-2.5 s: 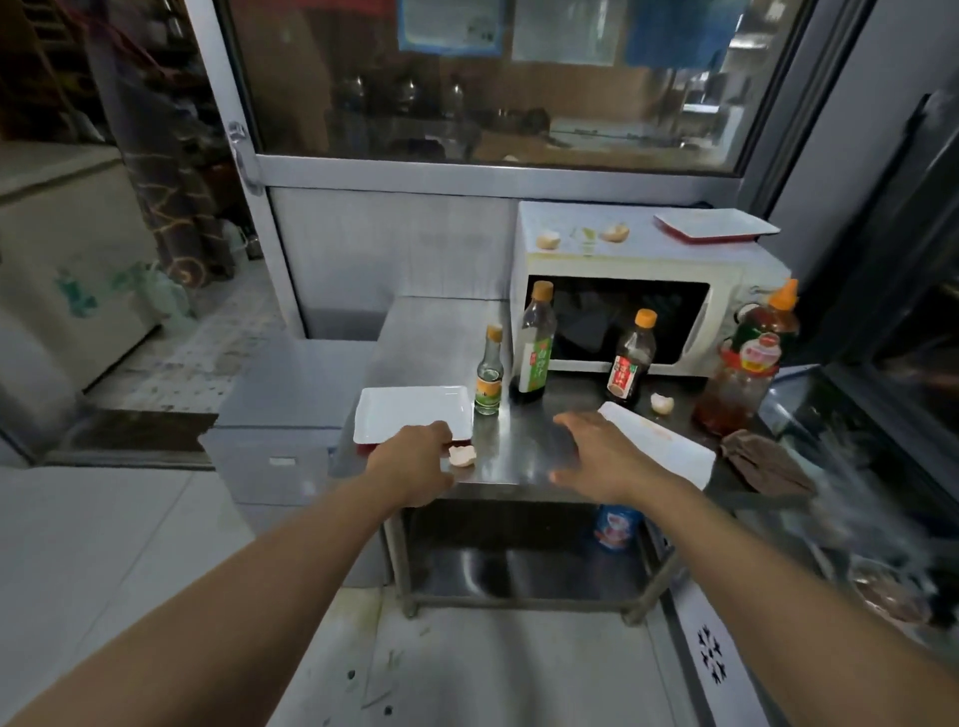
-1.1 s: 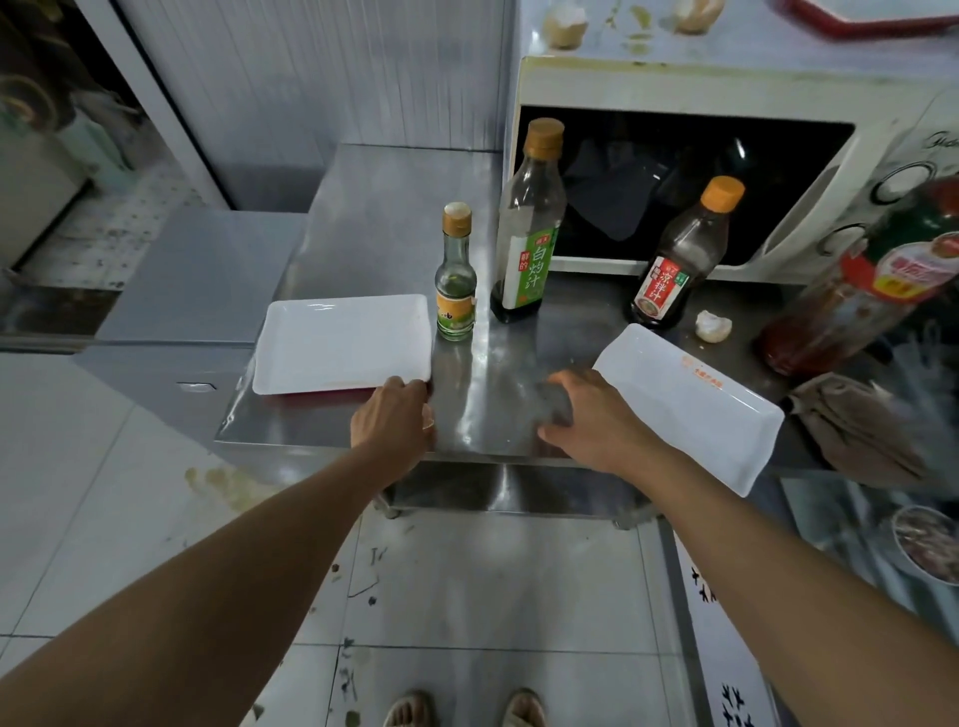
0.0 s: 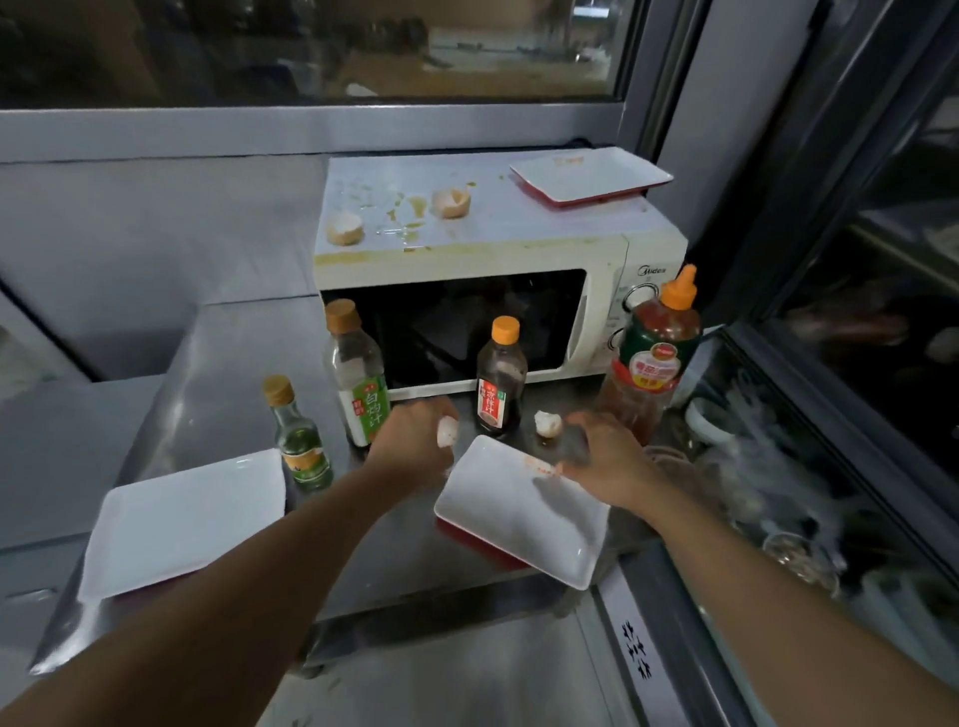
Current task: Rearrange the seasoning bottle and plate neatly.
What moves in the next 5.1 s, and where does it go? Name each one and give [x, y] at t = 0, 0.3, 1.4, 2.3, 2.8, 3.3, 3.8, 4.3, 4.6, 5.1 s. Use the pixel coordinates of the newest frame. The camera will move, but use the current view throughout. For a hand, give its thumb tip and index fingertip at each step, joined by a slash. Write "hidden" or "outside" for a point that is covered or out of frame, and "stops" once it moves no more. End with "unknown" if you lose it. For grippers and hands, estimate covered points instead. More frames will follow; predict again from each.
eggshell half: [447, 432] [449, 405] [448, 389] [363, 242] [324, 190] [328, 198] [345, 220] [350, 225] [352, 222] [382, 209]
eggshell half: [547, 424] [547, 424] [553, 403] [504, 224] [450, 169] [443, 197] [438, 184] [439, 187] [443, 191] [471, 184]
left hand: [444, 447]/[454, 417] [448, 416]/[457, 395] [453, 392]/[452, 373] [369, 254]/[366, 226] [335, 195]/[328, 173] [343, 202]/[332, 184] [358, 222]/[350, 208] [366, 238]/[347, 199] [366, 233]/[350, 202] [399, 221]/[382, 189]
right hand: [556, 460]/[567, 416] [545, 441]/[558, 402] [543, 411]/[547, 394] [481, 241]/[491, 206] [436, 183]/[441, 161] [432, 206]/[439, 193] [426, 190]/[433, 176] [425, 192]/[431, 174] [429, 197]/[435, 178] [452, 189]/[458, 168]

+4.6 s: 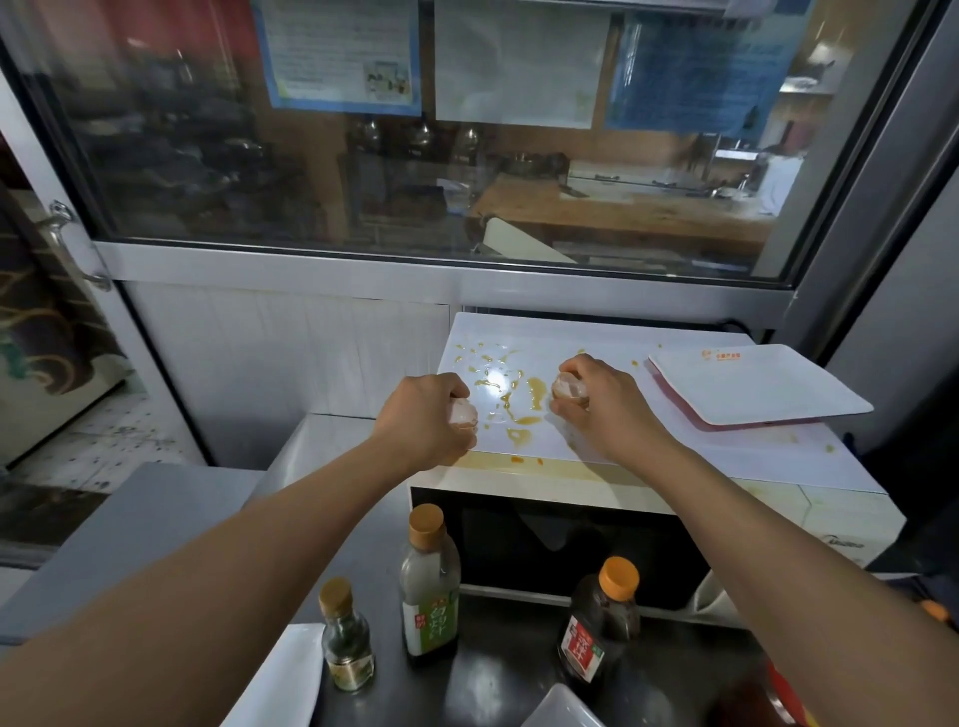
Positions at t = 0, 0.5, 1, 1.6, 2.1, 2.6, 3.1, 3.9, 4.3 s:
eggshell half: [462, 412] [496, 416] [549, 514] outside hidden hidden hidden hidden hidden
eggshell half: [568, 387] [604, 400] [721, 571] hidden hidden hidden hidden hidden hidden
left hand: [474, 429]/[465, 387] [513, 436]/[501, 390] [558, 562]/[565, 488] outside unknown
right hand: [551, 394]/[562, 371] [581, 406]/[591, 378] [679, 575]/[713, 528] unknown

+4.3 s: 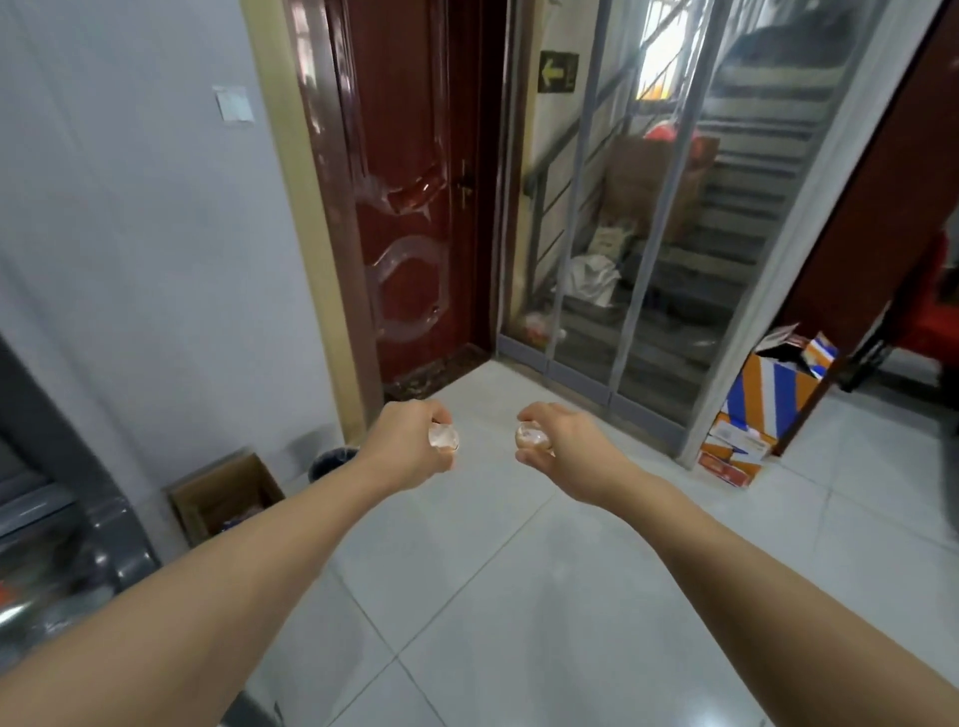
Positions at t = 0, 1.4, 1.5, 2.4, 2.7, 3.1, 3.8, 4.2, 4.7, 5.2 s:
eggshell half: [442, 436] [452, 251] [440, 250] [345, 248] [342, 264] [325, 301] [325, 375] [343, 435] [342, 478] [344, 477]
eggshell half: [530, 435] [483, 238] [469, 237] [351, 236] [337, 253] [319, 288] [311, 365] [330, 424] [335, 474] hidden
left hand: [457, 454]/[450, 419] [463, 256]/[449, 247] [451, 255]/[436, 246] [355, 246]/[335, 245] [349, 262]/[335, 264] [331, 297]/[314, 302] [330, 370]/[316, 377] [347, 430]/[335, 438] [344, 475]/[333, 482] [346, 477]/[338, 482]
right hand: [515, 445]/[520, 412] [481, 243]/[473, 235] [468, 242]/[459, 235] [354, 239]/[342, 236] [343, 256]/[328, 255] [326, 291]/[313, 291] [320, 366]/[309, 369] [338, 426]/[325, 429] [342, 473]/[330, 478] [346, 473]/[328, 482]

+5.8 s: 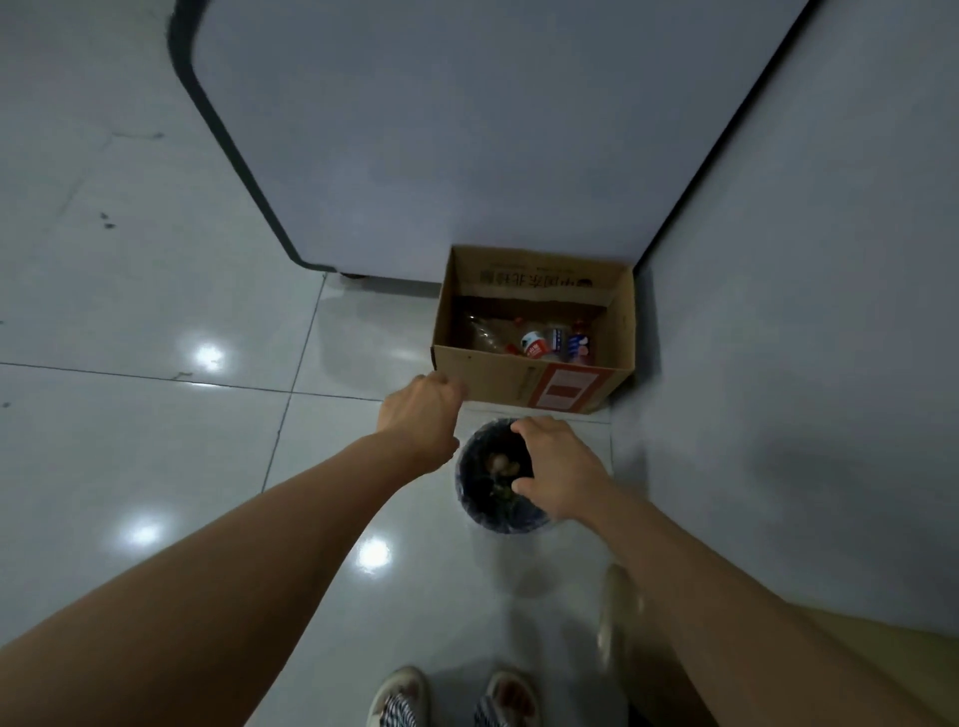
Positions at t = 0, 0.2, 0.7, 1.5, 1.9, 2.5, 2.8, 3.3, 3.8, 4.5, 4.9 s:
left hand: [455, 434]/[459, 388] [415, 385]/[423, 322] outside unknown
right hand: [508, 477]/[510, 417] [487, 454]/[485, 371] [164, 270]/[162, 59] unknown

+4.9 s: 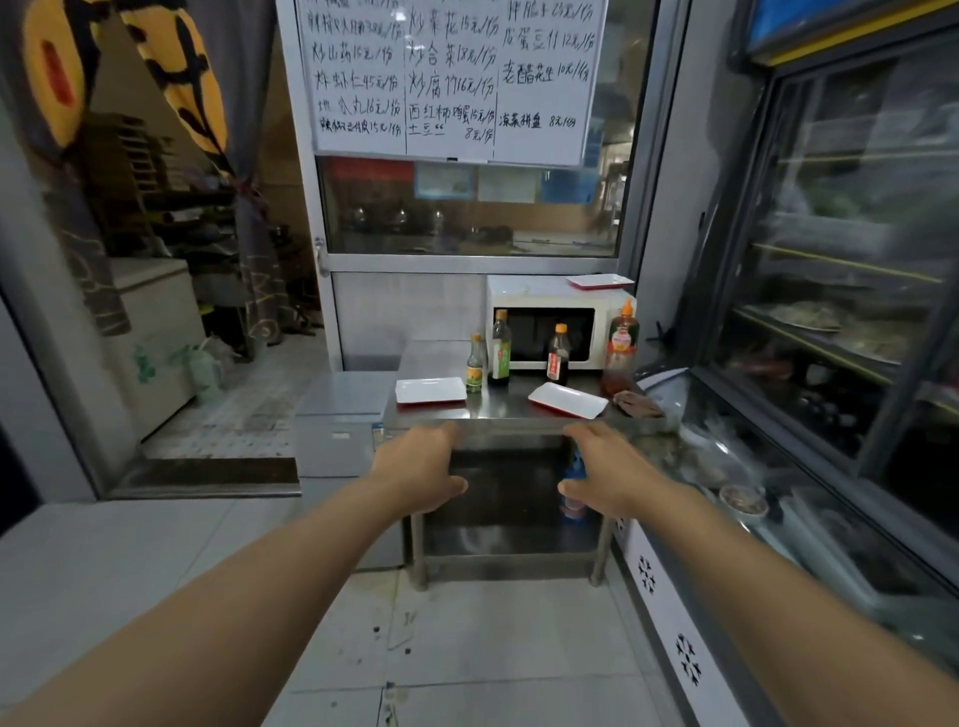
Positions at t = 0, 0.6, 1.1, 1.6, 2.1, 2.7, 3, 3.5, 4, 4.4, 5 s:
small dark sauce bottle with red label: [557, 355] [557, 355] [557, 355] [557, 355] [557, 355] [559, 354] [558, 353] [559, 353] [555, 312] [526, 282] [434, 280]
large ketchup squeeze bottle: [620, 351] [620, 351] [620, 351] [620, 351] [620, 351] [624, 346] [623, 344] [623, 342] [609, 306] [579, 276] [494, 269]
left hand: [469, 477]/[461, 437] [489, 379]/[481, 355] [514, 344]/[513, 331] [548, 339]/[549, 329] [559, 348]/[554, 331] [564, 361]/[554, 343] [563, 362]/[555, 344] [562, 361]/[557, 343] [561, 318]/[547, 305] [534, 287]/[516, 276] [445, 280]/[424, 268]
right hand: [556, 482]/[560, 426] [543, 387]/[547, 360] [563, 356]/[575, 336] [597, 344]/[610, 327] [608, 349]/[642, 332] [605, 352]/[638, 340] [605, 350]/[634, 340] [605, 348]/[634, 337] [593, 313]/[622, 299] [563, 281]/[591, 267] [478, 271]/[507, 258]

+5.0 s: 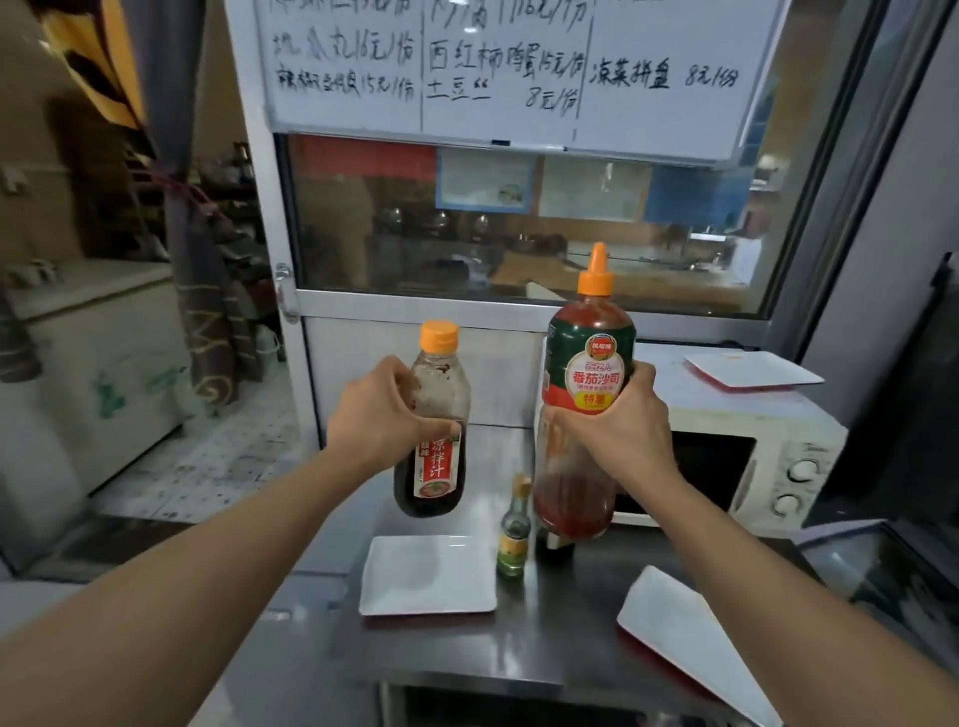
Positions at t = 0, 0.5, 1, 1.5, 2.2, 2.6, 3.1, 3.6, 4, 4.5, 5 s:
small dark sauce bottle with red label: [433, 423] [290, 426] [356, 366] [413, 358] [461, 374] [465, 380] [466, 385] [467, 389] [475, 391] [486, 395] [487, 396]
large ketchup squeeze bottle: [583, 399] [433, 397] [448, 349] [480, 350] [501, 369] [505, 380] [511, 384] [520, 383] stops
left hand: [461, 425]/[413, 389] [313, 427]/[268, 399] [372, 364]/[343, 344] [423, 359]/[407, 338] [468, 375]/[458, 358] [471, 385]/[460, 366] [472, 389]/[461, 371] [475, 394]/[463, 376] [482, 395]/[470, 378] [493, 399]/[481, 382] [495, 400]/[484, 384]
right hand: [544, 405]/[612, 369] [400, 400]/[469, 365] [425, 357]/[474, 335] [466, 360]/[507, 345] [489, 379]/[527, 369] [494, 393]/[529, 384] [496, 418]/[538, 408] [504, 422]/[530, 424] [509, 422]/[531, 423] [503, 434]/[522, 430] [497, 437]/[521, 433]

